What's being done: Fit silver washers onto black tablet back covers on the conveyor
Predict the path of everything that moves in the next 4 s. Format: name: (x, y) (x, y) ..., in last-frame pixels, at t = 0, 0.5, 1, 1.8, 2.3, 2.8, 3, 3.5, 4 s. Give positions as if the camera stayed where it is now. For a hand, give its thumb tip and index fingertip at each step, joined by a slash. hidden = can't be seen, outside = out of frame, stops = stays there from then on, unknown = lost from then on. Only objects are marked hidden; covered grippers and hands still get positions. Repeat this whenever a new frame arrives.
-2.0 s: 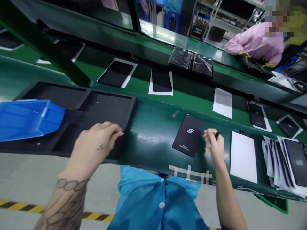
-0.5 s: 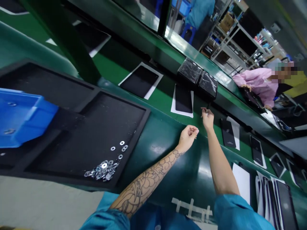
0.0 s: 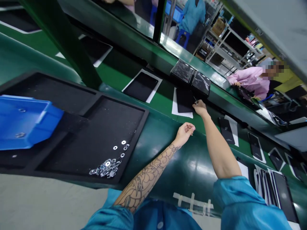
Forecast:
black tablet back cover: (185, 100) (208, 143) (191, 151) stops
black pen-like pressing tool: (196, 102) (211, 144) (228, 143) (224, 142) (219, 141) (211, 133) (204, 127) (198, 126) (198, 127)
left hand: (198, 127)/(194, 127) (191, 125)/(187, 124) (190, 135)/(186, 132) (190, 133)/(184, 130) (185, 131)/(182, 127) unknown
right hand: (195, 105)/(196, 103) (209, 147)/(211, 151) (232, 134)/(226, 144) (223, 136)/(217, 144) (219, 135)/(214, 145) (213, 126)/(207, 136) (204, 118)/(202, 130) (195, 118)/(194, 130) (194, 119)/(194, 132)

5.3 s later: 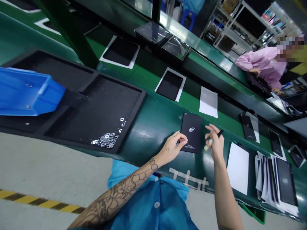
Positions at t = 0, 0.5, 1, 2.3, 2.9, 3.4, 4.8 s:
black tablet back cover: (191, 133) (212, 114) (218, 103) (226, 112) stops
black pen-like pressing tool: (214, 139) (223, 134) (212, 104) (201, 120) (211, 123) (210, 123) (182, 108)
small silver washer: (185, 114) (216, 93) hidden hidden hidden hidden hidden
small silver washer: (186, 141) (187, 111) (173, 91) (170, 104) (172, 116) (171, 116) hidden
left hand: (186, 139)/(186, 141) (188, 111)/(189, 111) (172, 92)/(173, 93) (172, 100)/(169, 100) (175, 117)/(170, 116) (172, 117)/(169, 113) (116, 111)/(116, 111)
right hand: (211, 129)/(210, 125) (222, 122)/(223, 120) (204, 100)/(206, 102) (198, 109)/(194, 115) (215, 113)/(208, 119) (213, 112)/(207, 118) (175, 101)/(180, 115)

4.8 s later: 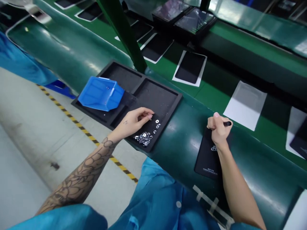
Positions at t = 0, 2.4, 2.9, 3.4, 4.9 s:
black tablet back cover: outside outside outside (278, 159) outside
white protective sheet: hidden outside (261, 171) (271, 132) (262, 116)
black pen-like pressing tool: (224, 125) outside (292, 214) outside outside
small silver washer: (152, 117) (224, 138) hidden hidden hidden
left hand: (153, 117)/(154, 116) (230, 135)/(228, 133) (231, 160)/(238, 161) (234, 151)/(248, 147) (244, 125)/(240, 119)
right hand: (215, 116)/(217, 132) outside (273, 199)/(282, 202) (291, 160)/(306, 168) outside

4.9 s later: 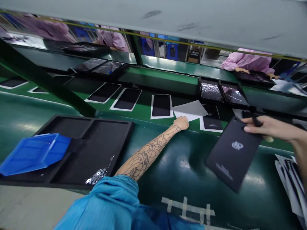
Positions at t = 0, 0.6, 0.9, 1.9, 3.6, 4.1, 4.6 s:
black tablet back cover: (234, 153) (189, 169) stops
black pen-like pressing tool: (259, 125) (214, 146) (210, 147) (209, 144) hidden (183, 145) (183, 143)
left hand: (189, 124)/(186, 121) (174, 142)/(174, 143) (180, 146)/(180, 146) unknown
right hand: (240, 127)/(236, 123) (209, 132)/(208, 137) (214, 131)/(213, 135) (218, 126)/(210, 132) unknown

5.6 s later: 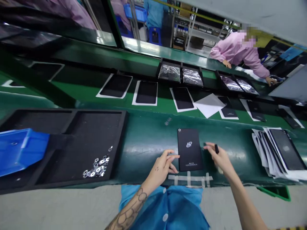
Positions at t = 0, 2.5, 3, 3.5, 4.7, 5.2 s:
black pen-like pressing tool: (218, 155) hidden hidden hidden (198, 119) (197, 118)
left hand: (176, 154)/(177, 153) (172, 106)/(171, 106) (180, 129)/(178, 127) (173, 124)/(173, 123) (171, 123)/(173, 122) (171, 118)/(176, 117)

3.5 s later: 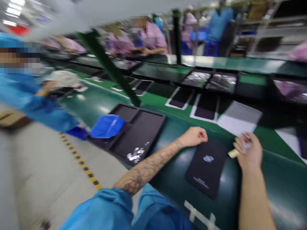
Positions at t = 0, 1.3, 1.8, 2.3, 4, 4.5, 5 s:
black pen-like pressing tool: hidden (247, 147) (246, 147) (246, 146) (212, 133) hidden hidden
left hand: (207, 142)/(207, 141) (205, 141)/(207, 140) (207, 134)/(213, 134) (209, 138)/(209, 131) (183, 151)/(184, 145) (205, 172)/(206, 160) (207, 170)/(207, 166)

